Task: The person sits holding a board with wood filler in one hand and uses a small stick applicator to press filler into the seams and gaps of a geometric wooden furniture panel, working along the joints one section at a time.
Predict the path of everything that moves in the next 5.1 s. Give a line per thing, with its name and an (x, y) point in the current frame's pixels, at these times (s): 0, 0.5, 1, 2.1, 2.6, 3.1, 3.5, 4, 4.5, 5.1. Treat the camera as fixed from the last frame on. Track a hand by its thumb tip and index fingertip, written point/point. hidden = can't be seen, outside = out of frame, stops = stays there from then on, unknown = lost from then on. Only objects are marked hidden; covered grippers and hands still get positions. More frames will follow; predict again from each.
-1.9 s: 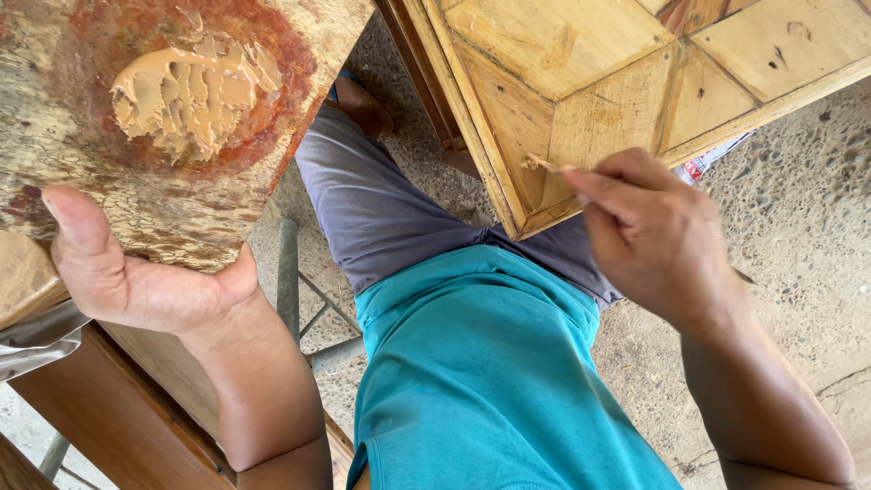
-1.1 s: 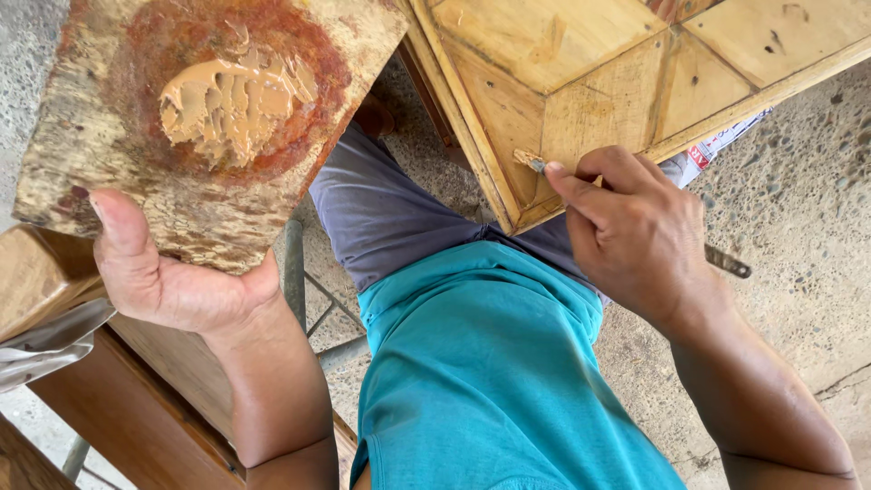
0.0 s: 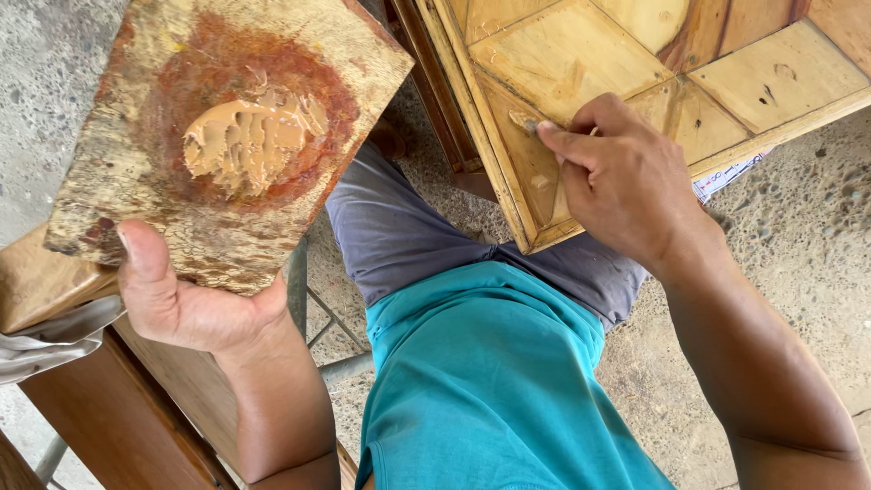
wooden board with filler: (231, 136) (276, 126) (352, 101) (242, 66) (297, 138) (340, 203) (213, 207) hidden hidden (337, 18)
thin metal filler applicator: (612, 173) (684, 149) (727, 146) (843, 186) (852, 245) (859, 277) (786, 296) (633, 245) (732, 214) (767, 263)
left hand: (122, 232)/(142, 156) (176, 215)/(187, 151) (250, 195)/(254, 124) (166, 209)/(153, 140) (224, 293)/(198, 193) (268, 360)/(282, 286) (120, 395)/(107, 300) unknown
right hand: (572, 149)/(548, 138) (602, 140)/(578, 129) (667, 120)/(642, 103) (833, 169)/(826, 148) (852, 244)/(852, 215) (850, 276)/(860, 250) (773, 288)/(779, 265) (623, 240)/(625, 212) (722, 217)/(732, 189) (761, 257)/(771, 236)

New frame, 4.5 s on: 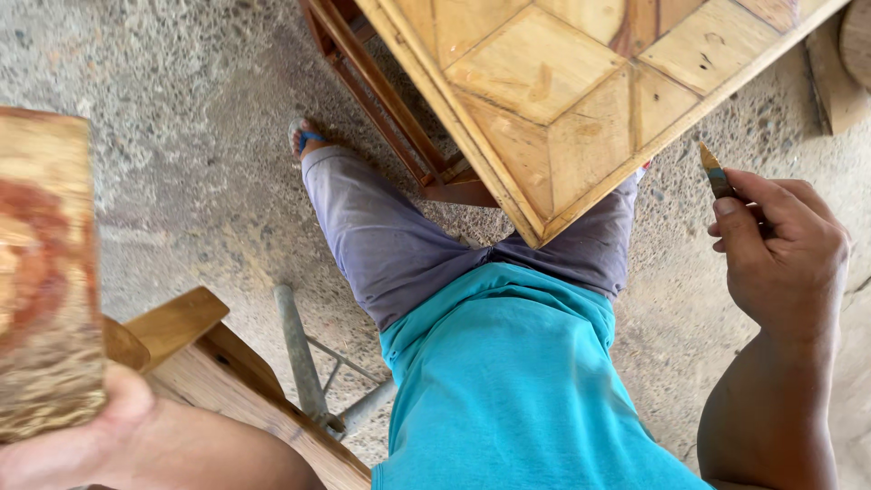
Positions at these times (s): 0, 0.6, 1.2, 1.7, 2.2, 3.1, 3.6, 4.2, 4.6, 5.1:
wooden board with filler: hidden (365, 107) (420, 149) (399, 191) (290, 275) (276, 276) (265, 278) (264, 290) (262, 296) (257, 288)
thin metal filler applicator: (735, 197) (768, 230) (780, 203) (745, 105) (671, 70) (637, 46) (678, 49) (693, 108) (696, 161) (680, 115)
right hand: (727, 202)/(728, 176) (761, 225)/(765, 206) (766, 206)/(762, 182) (695, 165)/(665, 175) (648, 154)/(617, 170) (633, 99)/(603, 122) (637, 95)/(604, 112) (637, 120)/(614, 125) (634, 181)/(610, 185) (633, 134)/(612, 133)

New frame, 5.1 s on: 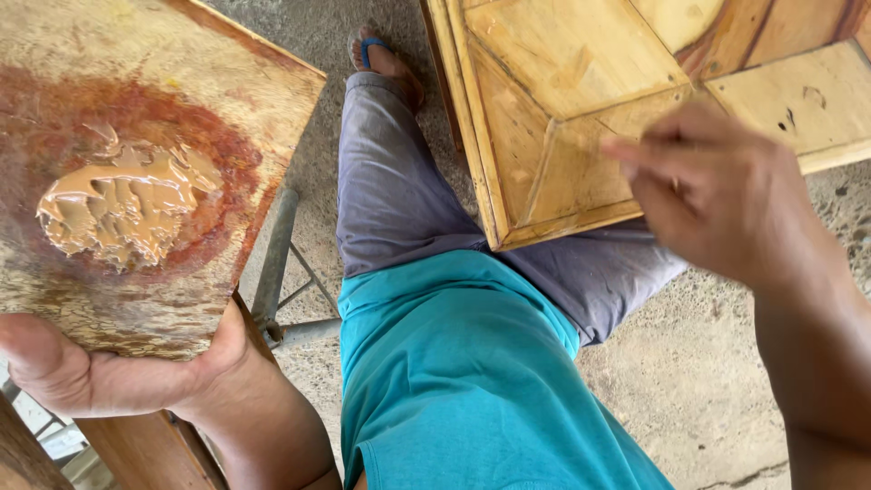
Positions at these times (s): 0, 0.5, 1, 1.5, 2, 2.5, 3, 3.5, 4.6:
wooden board with filler: (136, 177) (136, 176) (459, 82) (704, 137) (671, 114) (530, 65) (386, 70) (315, 93) (282, 88)
thin metal filler applicator: (687, 170) (665, 193) (835, 285) (829, 356) outside (777, 271) (780, 244) (766, 267) (781, 228)
left hand: (33, 343)/(30, 279) (38, 350)/(19, 286) (330, 174)/(339, 94) (580, 157)/(593, 157) (524, 150)/(538, 125) (431, 113)/(464, 83) (255, 165)/(280, 129) (187, 213)/(222, 166) (155, 227)/(144, 103)
right hand: (621, 172)/(597, 161) (623, 186)/(594, 176) (837, 307)/(854, 282) (812, 340)/(830, 317) (810, 276)/(848, 257) (727, 279)/(707, 253) (694, 239)/(657, 219) (697, 257)/(657, 244) (692, 239)/(649, 232)

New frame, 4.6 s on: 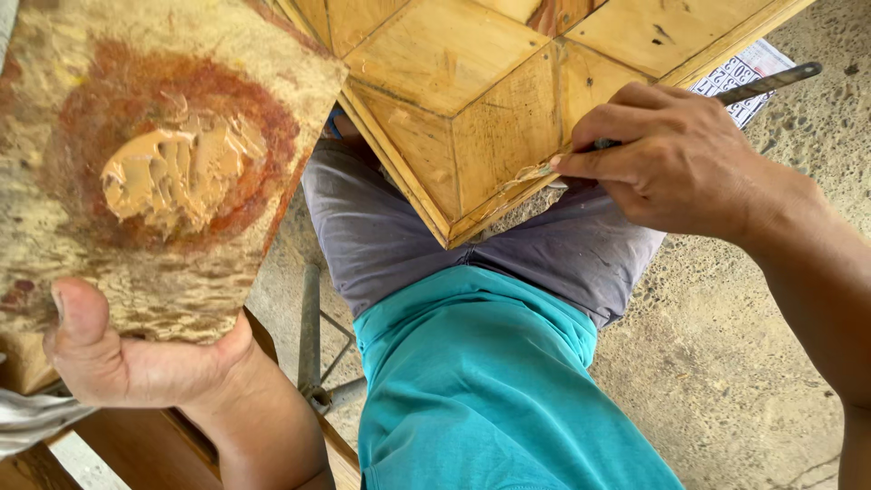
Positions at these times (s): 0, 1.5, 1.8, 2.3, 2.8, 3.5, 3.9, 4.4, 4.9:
wooden board with filler: (157, 163) (166, 104) (136, 101) (130, 117) (137, 99) (185, 153) (206, 160) (201, 148) (179, 159)
thin metal filler applicator: (670, 122) (601, 269) (642, 235) (626, 255) (639, 253) (745, 96) (738, 109) (758, 84) (808, 41)
left hand: (70, 288)/(60, 208) (27, 224)/(48, 146) outside/(9, 170) outside/(5, 175) (3, 255)/(7, 177) (86, 318)/(56, 252) (99, 311)/(67, 257) (95, 295)/(79, 208) (86, 269)/(104, 192)
right hand: (601, 164)/(562, 173) (545, 243)/(531, 212) (595, 206)/(583, 184) (567, 206)/(556, 183) (579, 201)/(560, 189) (676, 129)/(618, 134) (662, 132)/(624, 140) (685, 116)/(638, 124) (707, 99)/(666, 109)

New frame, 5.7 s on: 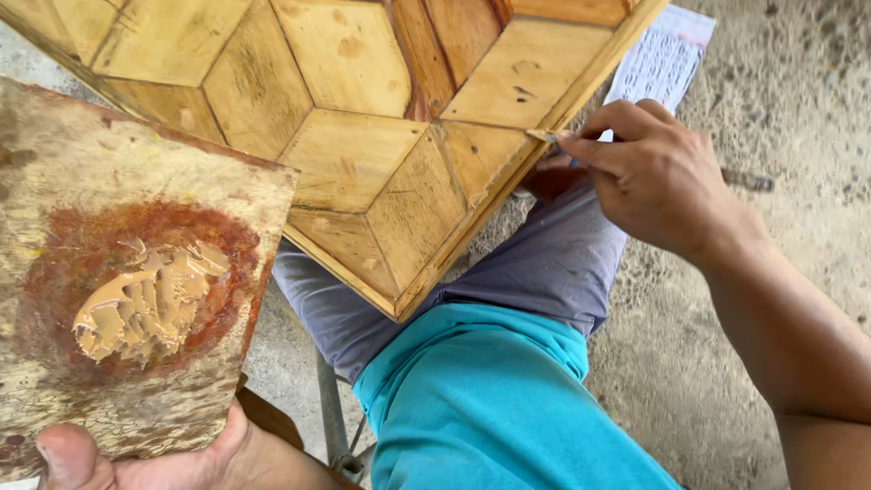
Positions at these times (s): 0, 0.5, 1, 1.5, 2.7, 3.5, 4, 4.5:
wooden board with filler: (129, 279) (118, 247) (106, 262) (98, 274) (106, 285) (100, 299) (99, 301) (98, 307)
thin metal filler applicator: (651, 159) (620, 207) (564, 270) (608, 206) (555, 200) (565, 209) (602, 188) (566, 208)
left hand: (64, 405)/(68, 348) (124, 341)/(11, 382) (97, 351)/outside (36, 397)/(8, 322) (37, 446)/(33, 338) outside/(58, 339) outside/(80, 323) outside/(32, 344)
right hand: (595, 154)/(565, 145) (561, 172)/(544, 159) (515, 250)/(499, 230) (564, 186)/(550, 177) (518, 185)/(496, 167) (522, 189)/(508, 174) (518, 180)/(507, 170) (516, 180)/(502, 168)

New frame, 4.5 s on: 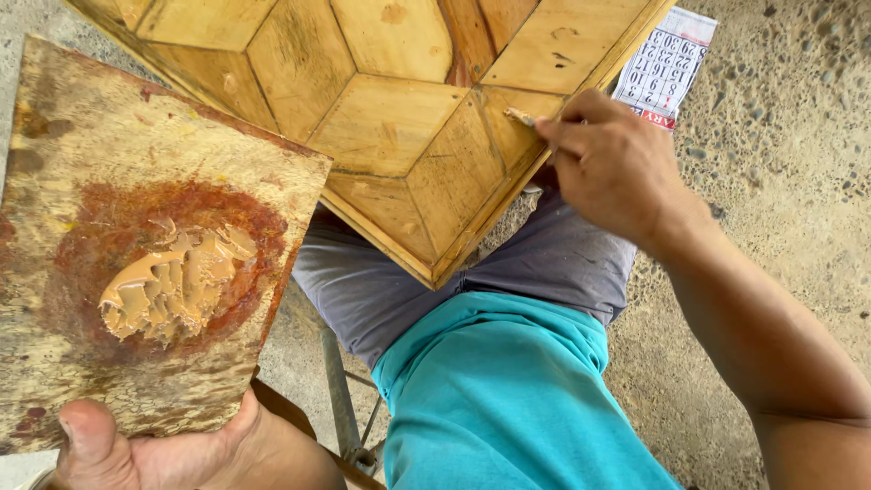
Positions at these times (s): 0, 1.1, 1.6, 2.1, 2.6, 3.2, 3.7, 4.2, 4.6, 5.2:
wooden board with filler: (152, 256) (160, 256) (431, 134) (460, 145) (615, 223) (292, 71) outside (204, 252) (387, 282) (363, 315)
thin metal filler applicator: (615, 163) (618, 178) (618, 217) (628, 207) (793, 271) hidden hidden hidden outside outside
left hand: (63, 409)/(82, 297) (78, 392)/(90, 269) (354, 216)/(351, 187) (382, 214)/(383, 199) (501, 259)/(509, 238) (187, 209)/(188, 135) outside (220, 407)/(164, 369) (391, 432)/(339, 372) (372, 450)/(327, 397)
right hand: (565, 136)/(547, 127) (568, 155)/(551, 143) (589, 216)/(586, 181) (565, 190)/(563, 162) (803, 218)/(756, 175) (573, 304)/(556, 315) (645, 215)/(624, 236) (761, 93)/(746, 106) (705, 6)/outside (546, 16)/(514, 33)

